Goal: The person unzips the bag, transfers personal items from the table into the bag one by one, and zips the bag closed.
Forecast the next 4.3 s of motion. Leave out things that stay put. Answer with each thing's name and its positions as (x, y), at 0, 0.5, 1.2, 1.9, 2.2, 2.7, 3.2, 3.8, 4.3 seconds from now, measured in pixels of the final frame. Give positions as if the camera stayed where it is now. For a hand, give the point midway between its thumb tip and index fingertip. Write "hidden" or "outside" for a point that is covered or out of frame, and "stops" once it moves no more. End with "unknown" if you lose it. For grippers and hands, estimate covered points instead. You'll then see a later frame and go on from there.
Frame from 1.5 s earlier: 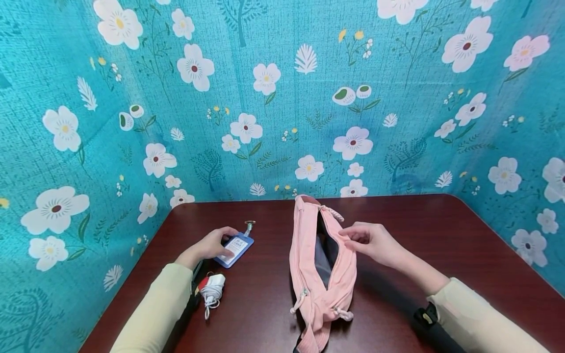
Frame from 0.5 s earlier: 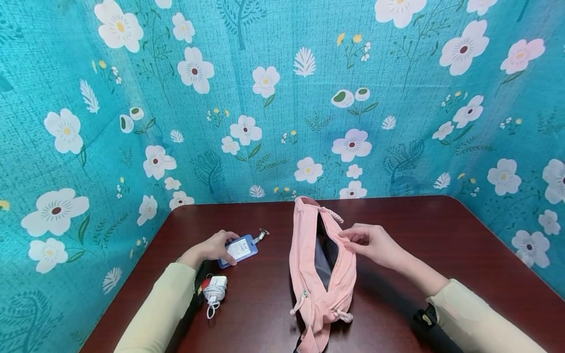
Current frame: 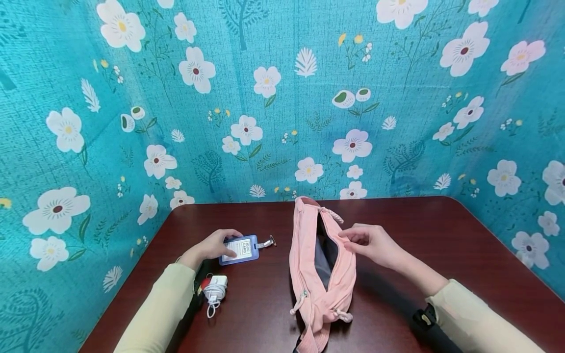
blue ID badge holder: (239, 250) (240, 247) (252, 236) (274, 243) (282, 249) (293, 251) (300, 254) (321, 254) (325, 260)
left hand: (244, 246) (242, 239) (253, 226) (273, 235) (281, 234) (294, 240) (302, 243) (323, 248) (332, 259)

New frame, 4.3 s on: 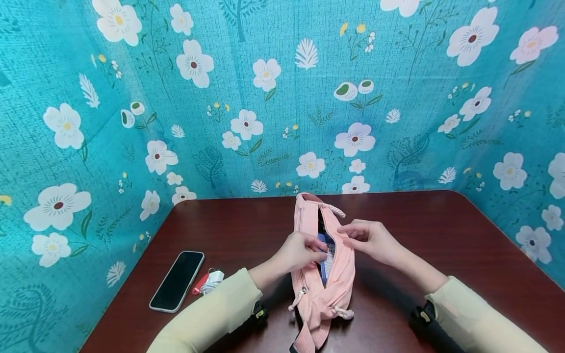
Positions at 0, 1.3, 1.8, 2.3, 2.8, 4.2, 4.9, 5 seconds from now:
white charger with wrapped cable: (213, 282) (213, 282) (213, 282) (213, 282) (218, 285) (221, 285) (227, 274) (229, 271)
left hand: (333, 255) (269, 251) (236, 267) (220, 282) (217, 288) (230, 285) (236, 273) (238, 271)

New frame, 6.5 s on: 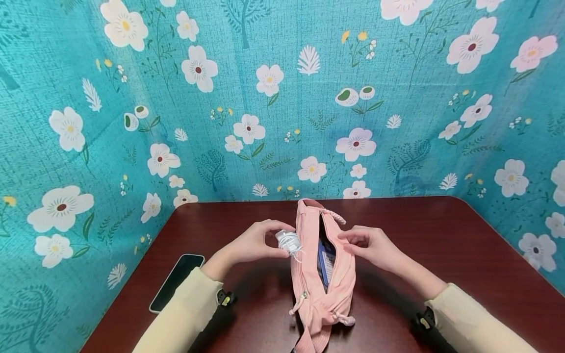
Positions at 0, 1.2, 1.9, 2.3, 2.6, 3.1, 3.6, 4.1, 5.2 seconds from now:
white charger with wrapped cable: (289, 241) (316, 251) (320, 251) (324, 255) (326, 259) stops
left hand: (297, 244) (323, 252) (326, 252) (328, 256) (329, 258) (323, 255) (306, 259) (273, 258) (220, 269)

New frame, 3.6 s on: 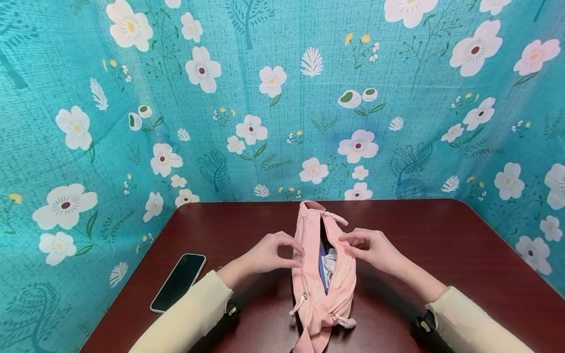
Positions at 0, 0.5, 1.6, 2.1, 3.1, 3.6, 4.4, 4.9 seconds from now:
red keychain: (212, 280) (212, 280) (212, 280) (212, 280) (212, 281) (212, 281) (213, 279) (226, 266)
left hand: (307, 260) (275, 259) (222, 269) (219, 270) (225, 271) (225, 271) (223, 268) (230, 258)

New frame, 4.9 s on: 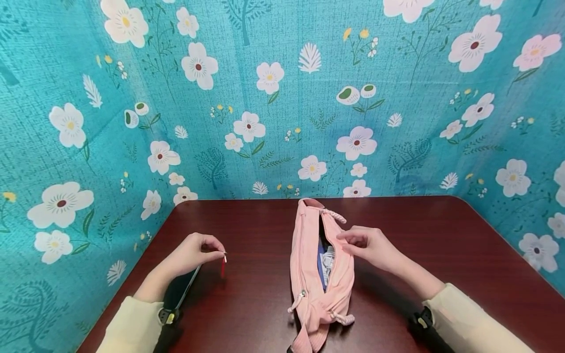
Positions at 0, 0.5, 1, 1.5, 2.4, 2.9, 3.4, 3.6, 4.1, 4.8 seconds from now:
red keychain: (224, 264) (247, 251) (268, 240) (286, 246) (310, 245) (319, 253) (324, 263) (325, 266) (327, 268) hidden
left hand: (228, 256) (250, 246) (271, 234) (289, 235) (311, 235) (319, 242) (326, 254) (327, 256) (329, 266) (332, 271)

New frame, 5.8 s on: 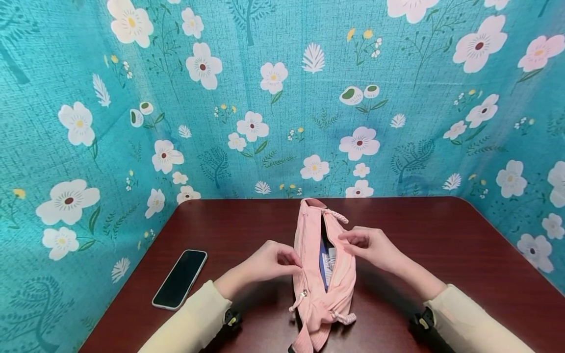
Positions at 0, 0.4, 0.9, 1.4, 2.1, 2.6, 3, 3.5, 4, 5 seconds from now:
left hand: (306, 272) (284, 272) (253, 268) (228, 272) (202, 274) (192, 278) (192, 280) (191, 277) (188, 276) (200, 275)

